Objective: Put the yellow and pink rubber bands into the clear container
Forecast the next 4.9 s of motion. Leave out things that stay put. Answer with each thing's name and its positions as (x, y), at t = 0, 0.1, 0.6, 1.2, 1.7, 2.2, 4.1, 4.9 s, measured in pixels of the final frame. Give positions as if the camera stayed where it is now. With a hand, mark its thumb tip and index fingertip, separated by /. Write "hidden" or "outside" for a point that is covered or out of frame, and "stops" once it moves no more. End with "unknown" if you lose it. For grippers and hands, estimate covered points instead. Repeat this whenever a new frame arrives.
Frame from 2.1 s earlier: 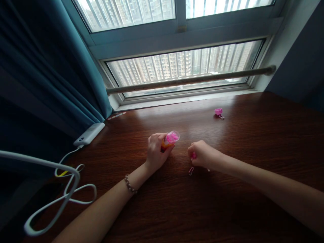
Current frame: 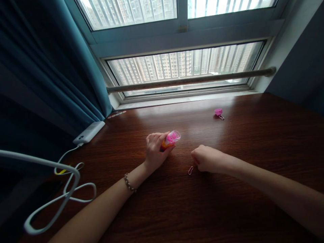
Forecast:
clear container of colorful rubber bands: (170, 140) (170, 141) (171, 141) (174, 147) (173, 150) (173, 144) (166, 140) (171, 142)
pink lid with loop: (218, 112) (218, 112) (218, 112) (218, 112) (218, 112) (218, 112) (202, 116) (183, 130)
pink rubber band: (190, 170) (190, 170) (190, 168) (188, 148) (187, 150) hidden hidden hidden
left hand: (173, 145)/(169, 135) (173, 145)/(169, 135) (174, 146)/(171, 135) (177, 153)/(179, 143) (179, 155)/(185, 150) (176, 150)/(174, 139) (168, 138)/(168, 134) (176, 147)/(174, 138)
right hand: (202, 166)/(198, 167) (196, 168)/(192, 169) (191, 165)/(192, 168) (185, 146)/(189, 140) (184, 152)/(184, 151) (183, 144)/(183, 140) (200, 113)/(199, 112) (187, 133)/(183, 125)

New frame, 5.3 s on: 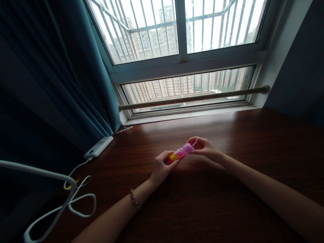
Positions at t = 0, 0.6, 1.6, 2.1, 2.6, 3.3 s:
clear container of colorful rubber bands: (176, 156) (176, 155) (177, 157) (178, 158) (176, 157) (193, 138)
pink lid with loop: (188, 148) (187, 148) (188, 152) (189, 152) (187, 149) (199, 125)
right hand: (192, 153)/(188, 143) (191, 151)/(190, 136) (194, 144)/(189, 144) (190, 148)/(192, 155) (187, 156)/(186, 148) (195, 139)/(193, 133)

